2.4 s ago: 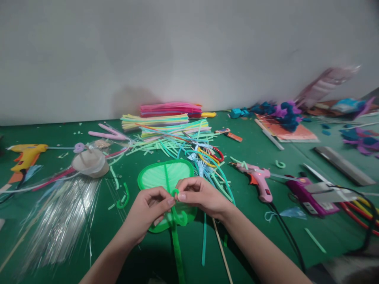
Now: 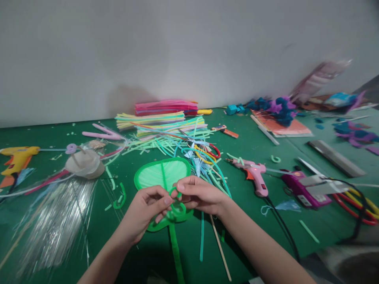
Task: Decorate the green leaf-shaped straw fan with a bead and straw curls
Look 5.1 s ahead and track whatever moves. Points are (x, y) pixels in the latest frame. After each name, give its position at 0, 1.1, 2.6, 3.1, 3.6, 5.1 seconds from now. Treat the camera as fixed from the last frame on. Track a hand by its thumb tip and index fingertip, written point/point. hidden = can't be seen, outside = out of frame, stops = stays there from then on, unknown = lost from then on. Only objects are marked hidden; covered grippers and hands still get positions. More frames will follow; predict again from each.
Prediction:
small curled green straw piece: (175, 197) (179, 197) (168, 181) (168, 187) stops
left hand: (174, 196)/(169, 204) (174, 196)/(176, 199) (163, 184)/(162, 190) (166, 189)/(165, 195) (165, 184)/(161, 194) (166, 183)/(162, 191)
right hand: (178, 187)/(175, 196) (178, 185)/(176, 192) (168, 183)/(170, 186) (161, 192)/(175, 198) (161, 196)/(170, 199) (175, 185)/(170, 186)

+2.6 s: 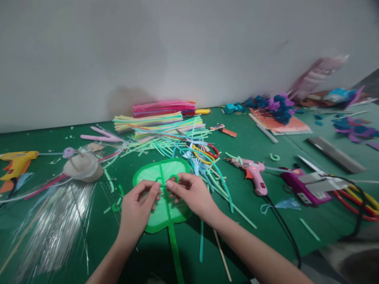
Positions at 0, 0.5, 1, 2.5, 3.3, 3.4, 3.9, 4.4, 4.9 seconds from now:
small curled green straw piece: (166, 182) (166, 188) (166, 189) (166, 191) (164, 189) (165, 189) (164, 188) stops
left hand: (161, 185)/(160, 191) (164, 190)/(163, 197) (162, 186)/(159, 196) (163, 185)/(160, 193) (157, 182)/(157, 185) (159, 182)/(158, 186) (158, 181)/(159, 183) (167, 187)/(165, 193) (166, 187)/(165, 195)
right hand: (165, 185)/(168, 187) (159, 194)/(173, 199) (158, 198)/(168, 200) (172, 187)/(167, 187) (174, 183)/(172, 180) (174, 184)/(171, 180) (167, 188)/(168, 184) stops

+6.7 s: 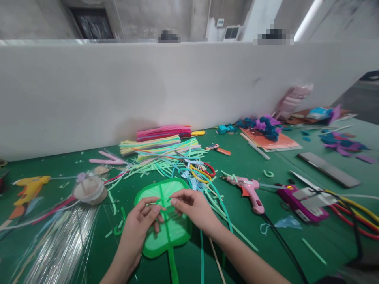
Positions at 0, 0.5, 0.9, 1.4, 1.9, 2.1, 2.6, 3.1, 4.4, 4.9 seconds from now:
small curled green straw piece: (165, 205) (166, 206) (164, 228) (170, 240) (169, 234) (171, 232) (172, 237) (172, 235) (170, 229) (167, 214)
left hand: (160, 204)/(158, 200) (162, 205)/(161, 198) (157, 233)/(158, 227) (161, 245)/(166, 238) (170, 262)/(175, 244) (167, 265)/(175, 245) (169, 263)/(177, 244) (163, 268)/(175, 246) (167, 262)/(177, 242) (156, 239)/(150, 220)
right hand: (170, 201)/(170, 200) (171, 201)/(171, 200) (169, 225)/(170, 229) (177, 228)/(174, 230) (179, 230)/(175, 229) (182, 236)/(178, 232) (181, 237)/(176, 227) (181, 235)/(173, 226) (177, 226)/(177, 226) (174, 215)/(172, 216)

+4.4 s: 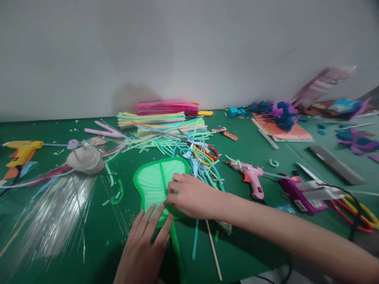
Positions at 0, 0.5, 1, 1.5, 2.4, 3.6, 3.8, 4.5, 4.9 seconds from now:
small curled green straw piece: (168, 205) (166, 191) (168, 183) (167, 183) hidden hidden hidden hidden hidden
long green fuzzy straw: hidden hidden hidden (131, 148) (131, 148) (128, 142) (162, 167) (172, 160) (184, 157)
left hand: (162, 232)/(173, 217) (153, 213)/(147, 195) (165, 192)/(165, 196) (165, 190)/(165, 196) (130, 176)/(131, 177) (123, 172)/(125, 171) (141, 179)/(141, 179) (151, 168)/(145, 178) (144, 183)/(148, 175)
right hand: (175, 203)/(174, 203) (173, 192)/(171, 193) (170, 189)/(168, 188) (170, 190)/(168, 191) (181, 157)/(180, 151) (189, 151)/(185, 151) (178, 156)/(175, 151) (173, 160)/(170, 161) (180, 157)/(180, 161)

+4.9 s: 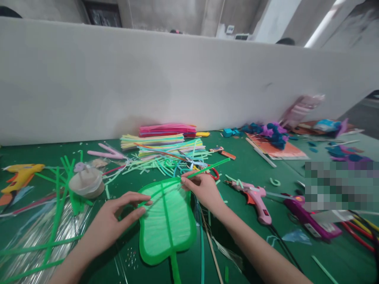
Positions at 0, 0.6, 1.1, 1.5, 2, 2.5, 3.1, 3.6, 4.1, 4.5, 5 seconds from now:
long green fuzzy straw: (185, 179) (178, 184) (183, 192) (179, 186) (164, 202) (156, 239) (163, 251) (168, 259) (175, 260) (179, 278) (166, 281)
left hand: (145, 208)/(149, 199) (137, 232)/(149, 214) (150, 203)/(148, 191) (129, 191)/(129, 184) (140, 195)/(140, 193) (145, 196)/(143, 196) (155, 207)/(155, 211) (161, 209)/(162, 213) (168, 215)/(169, 221) (160, 213)/(159, 209) (159, 208)/(160, 205)
right hand: (181, 178)/(181, 182) (180, 183)/(179, 183) (171, 194)/(171, 193) (181, 184)/(180, 185) (173, 195)/(169, 196) (171, 197)/(172, 210) (169, 202)/(174, 220) (168, 204)/(166, 218) (167, 206)/(166, 220) (161, 222)/(164, 232) (155, 223)/(154, 234)

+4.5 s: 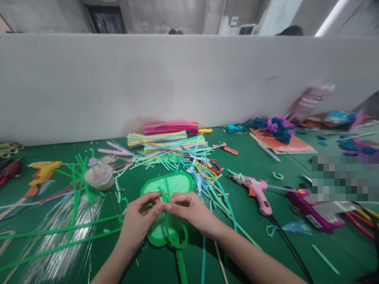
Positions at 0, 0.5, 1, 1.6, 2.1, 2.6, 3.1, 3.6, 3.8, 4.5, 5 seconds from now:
long green fuzzy straw: (179, 247) (170, 252) (167, 248) (168, 251) (166, 253) (169, 246) (180, 221) (173, 208) (172, 208) (170, 208) (165, 207)
left hand: (164, 200)/(163, 198) (163, 197)/(164, 195) (157, 193)/(158, 194) (161, 194)/(161, 193) (160, 194)/(159, 198) (153, 180)/(153, 184) (162, 180)/(162, 184) (147, 178)/(147, 182) (145, 178)/(145, 181) (143, 179)/(143, 181) (140, 178)/(141, 181)
right hand: (165, 206)/(168, 217) (159, 208)/(160, 219) (162, 204)/(162, 219) (162, 208)/(158, 217) (159, 212)/(156, 219) (170, 190)/(151, 216) (172, 194)/(168, 210) (168, 199)/(171, 213) (168, 200)/(172, 215) (164, 215)/(165, 194) (166, 214)/(162, 202)

